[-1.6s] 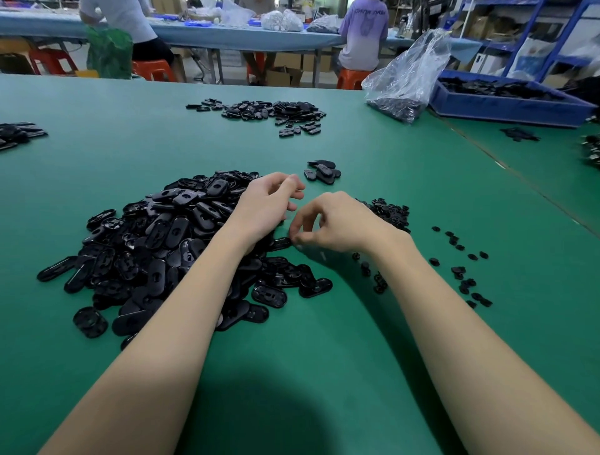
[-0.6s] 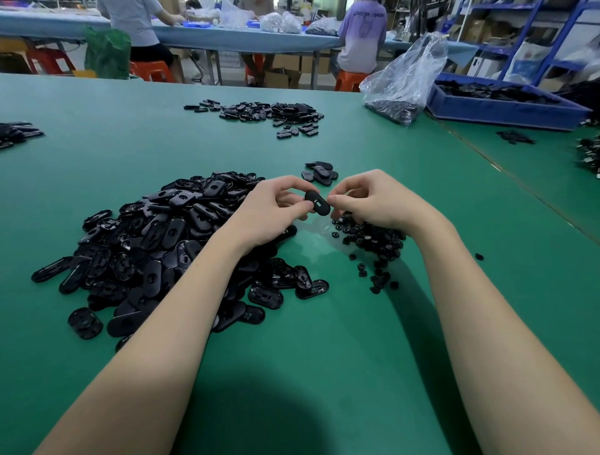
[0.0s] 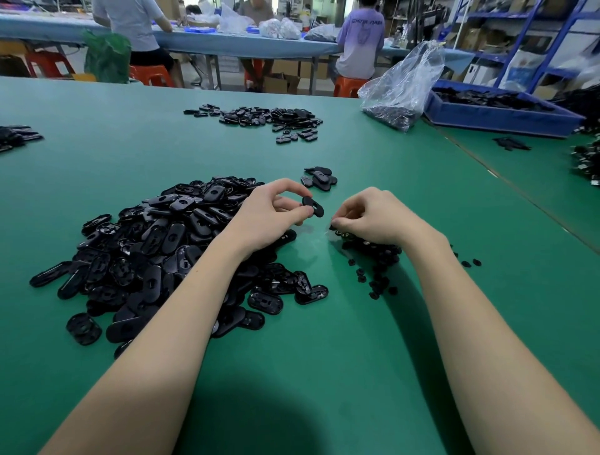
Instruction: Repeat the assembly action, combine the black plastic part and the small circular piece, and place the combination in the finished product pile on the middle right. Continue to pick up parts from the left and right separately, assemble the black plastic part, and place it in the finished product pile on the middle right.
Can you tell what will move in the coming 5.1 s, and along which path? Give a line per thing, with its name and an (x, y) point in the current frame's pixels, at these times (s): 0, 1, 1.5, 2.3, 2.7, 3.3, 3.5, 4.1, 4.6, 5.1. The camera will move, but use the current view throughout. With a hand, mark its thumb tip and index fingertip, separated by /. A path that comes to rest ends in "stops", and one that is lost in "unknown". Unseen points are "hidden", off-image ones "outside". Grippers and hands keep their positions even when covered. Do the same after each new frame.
black oval plastic part: (313, 206) (310, 201) (309, 203) (307, 199) (308, 203) (318, 202) (323, 186) (312, 177) (318, 176) (318, 176)
black oval plastic part: (285, 236) (285, 236) (285, 236) (285, 236) (285, 236) (285, 236) (285, 236) (285, 236) (285, 236) (302, 221)
small black circular piece: (333, 228) (314, 201) hidden hidden hidden hidden hidden hidden hidden hidden
left hand: (313, 209)/(313, 197) (313, 212)/(307, 197) (313, 214)/(305, 202) (307, 207)/(301, 201) (307, 212)/(300, 205) (297, 198)/(298, 192) (296, 197)/(297, 195) (292, 192)/(293, 193) (286, 190)/(287, 192) (287, 200)/(287, 195)
right hand: (333, 222)/(334, 228) (312, 196)/(314, 198) (313, 200)/(319, 200) (314, 204)/(322, 205) (312, 205)/(321, 206) (318, 200)/(325, 199) (326, 187)/(330, 186) (311, 164)/(319, 164) (292, 242)/(285, 225) (311, 227)/(307, 219)

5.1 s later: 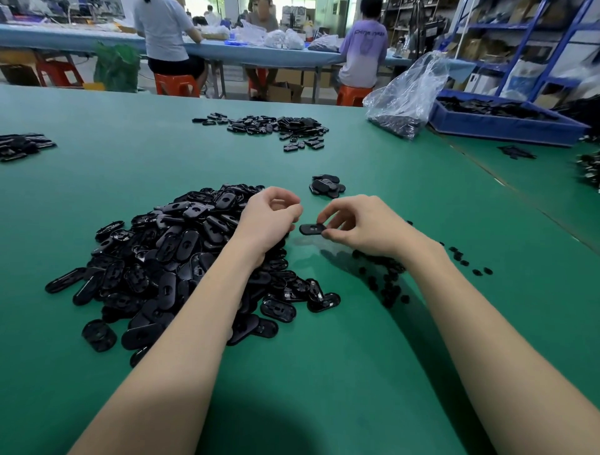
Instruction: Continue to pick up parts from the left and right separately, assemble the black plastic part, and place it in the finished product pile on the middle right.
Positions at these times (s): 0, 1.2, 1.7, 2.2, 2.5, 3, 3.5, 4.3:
black oval plastic part: (312, 229) (318, 218) (320, 216) (323, 212) (325, 214) (327, 218) (324, 212) (320, 214)
small black circular piece: hidden (343, 233) (337, 211) (331, 211) hidden hidden hidden hidden
left hand: (298, 208)/(298, 203) (318, 225)/(315, 208) (320, 223)/(315, 205) (322, 224)/(319, 206) (322, 225)/(324, 208) (323, 230)/(328, 213) (321, 223)/(324, 205) (322, 224)/(319, 213)
right hand: (322, 234)/(318, 226) (345, 236)/(346, 234) (338, 211)/(338, 210) (336, 212)/(334, 208) (333, 214)/(333, 213) (330, 219)/(333, 215) (326, 211)/(336, 212) (326, 217)/(333, 221)

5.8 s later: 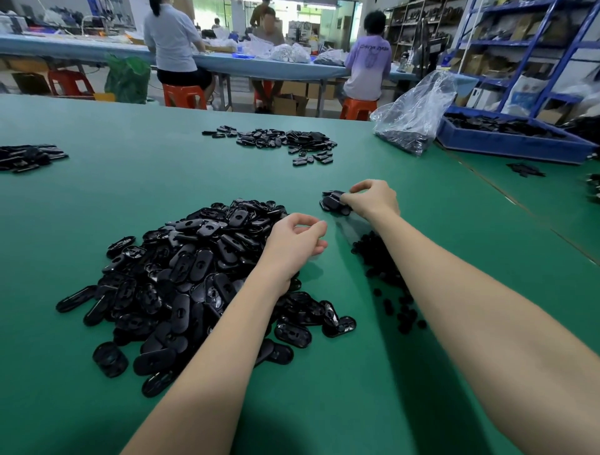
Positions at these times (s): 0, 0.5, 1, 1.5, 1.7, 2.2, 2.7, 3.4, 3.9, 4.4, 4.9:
black oval plastic part: (329, 313) (329, 313) (329, 315) (333, 280) (341, 252) (342, 242) (337, 243) (337, 242) (342, 237) stops
small black circular piece: hidden hidden hidden hidden hidden hidden (362, 265) (355, 237) (348, 235) hidden hidden
left hand: (322, 224)/(320, 225) (338, 244)/(338, 244) (335, 302)/(335, 295) (330, 265)/(332, 267) (337, 240)/(336, 237) (338, 249)/(337, 236) (332, 247)/(338, 231) (332, 247)/(338, 231) (340, 246)/(341, 227) (339, 247)/(343, 232) (337, 241)/(342, 227)
right hand: (342, 195)/(347, 192) (339, 238)/(340, 240) (349, 244)/(350, 247) (347, 242)/(348, 246) (343, 242)/(343, 251) (354, 240)/(354, 236) (361, 262)/(370, 252) (357, 234)/(354, 235) (352, 238)/(352, 237) (344, 238)/(346, 236) (341, 235)/(348, 231)

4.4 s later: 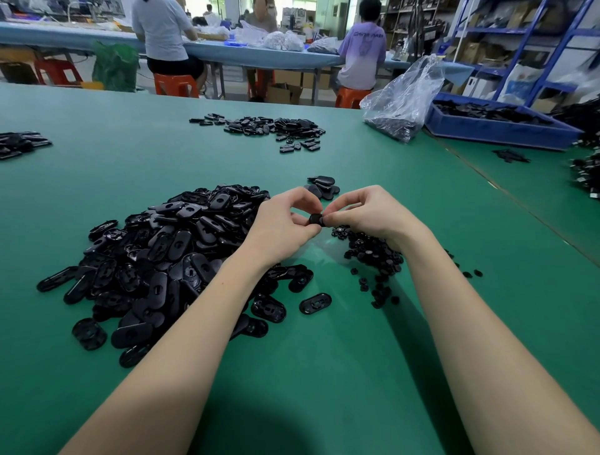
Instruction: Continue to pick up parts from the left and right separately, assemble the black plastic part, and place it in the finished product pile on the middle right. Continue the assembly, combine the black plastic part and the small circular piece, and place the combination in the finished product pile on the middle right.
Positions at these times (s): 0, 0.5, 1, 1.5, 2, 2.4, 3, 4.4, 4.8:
black oval plastic part: (317, 220) (316, 217) (311, 217) (311, 218) (310, 215) (310, 215) (321, 185) stops
black oval plastic part: (301, 281) (301, 281) (301, 281) (301, 281) (301, 281) (301, 281) (301, 281) (307, 268) (330, 223)
left hand: (317, 227)/(320, 212) (315, 222)/(319, 208) (312, 226)/(319, 216) (313, 225)/(317, 216) (311, 222)/(313, 212) (313, 215)/(310, 205) (328, 238)/(323, 239) (311, 197)/(319, 221) (325, 215)/(333, 227)
right hand: (321, 219)/(324, 217) (318, 216)/(327, 213) (319, 222)/(324, 220) (319, 222)/(324, 222) (318, 219)/(322, 212) (313, 222)/(316, 213) (326, 187)/(328, 183) (321, 263)/(316, 259) (342, 219)/(342, 214)

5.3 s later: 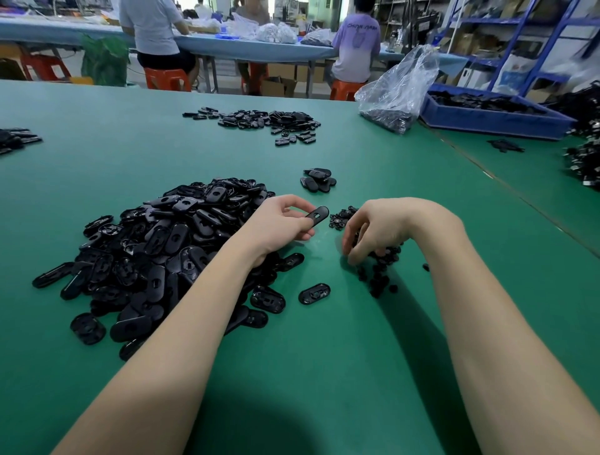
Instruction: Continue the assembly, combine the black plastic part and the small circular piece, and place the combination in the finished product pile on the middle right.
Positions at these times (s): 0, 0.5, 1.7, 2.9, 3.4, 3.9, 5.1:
small black circular piece: (345, 253) (338, 244) (330, 212) hidden hidden hidden hidden
left hand: (309, 223)/(313, 215) (304, 231)/(311, 217) (309, 229)/(315, 217) (311, 225)/(318, 217) (313, 210)/(320, 208) (316, 216)/(319, 211) (315, 209)/(316, 207)
right hand: (347, 264)/(346, 255) (341, 240)/(335, 242) (335, 215)/(334, 211) (326, 220)/(327, 217) (320, 209)/(331, 210) (322, 219)/(328, 215) (318, 210)/(328, 211)

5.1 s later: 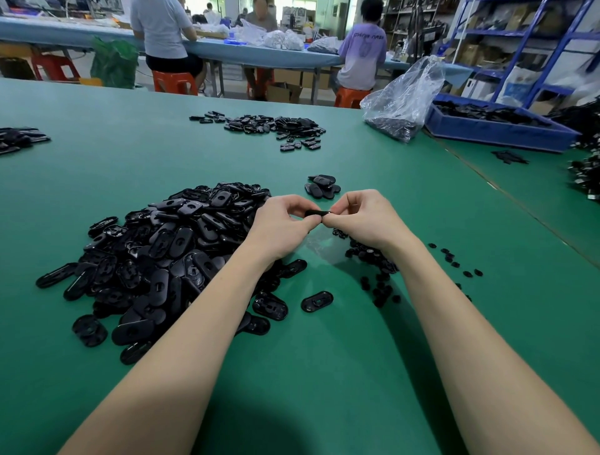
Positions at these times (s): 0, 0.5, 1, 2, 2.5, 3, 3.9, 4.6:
black oval plastic part: (317, 214) (317, 214) (328, 186) (327, 190) (327, 190) (327, 190) hidden hidden
black oval plastic part: (293, 268) (293, 268) (293, 268) (293, 268) (320, 245) (326, 218) (319, 209) hidden
small black circular piece: hidden hidden hidden hidden hidden (348, 254) (326, 211) hidden
left hand: (320, 216)/(321, 214) (315, 211)/(311, 204) (317, 229)/(317, 231) (295, 207)/(303, 212) (310, 204)/(312, 208) (320, 220)/(322, 215) (316, 222)/(319, 198) (317, 221)/(323, 210)
right hand: (323, 217)/(333, 219) (322, 223)/(320, 209) (335, 186)/(338, 182) (313, 259)/(305, 253) (329, 243)/(329, 238) (349, 249)/(346, 242) (332, 214)/(328, 209) (323, 219)/(323, 219)

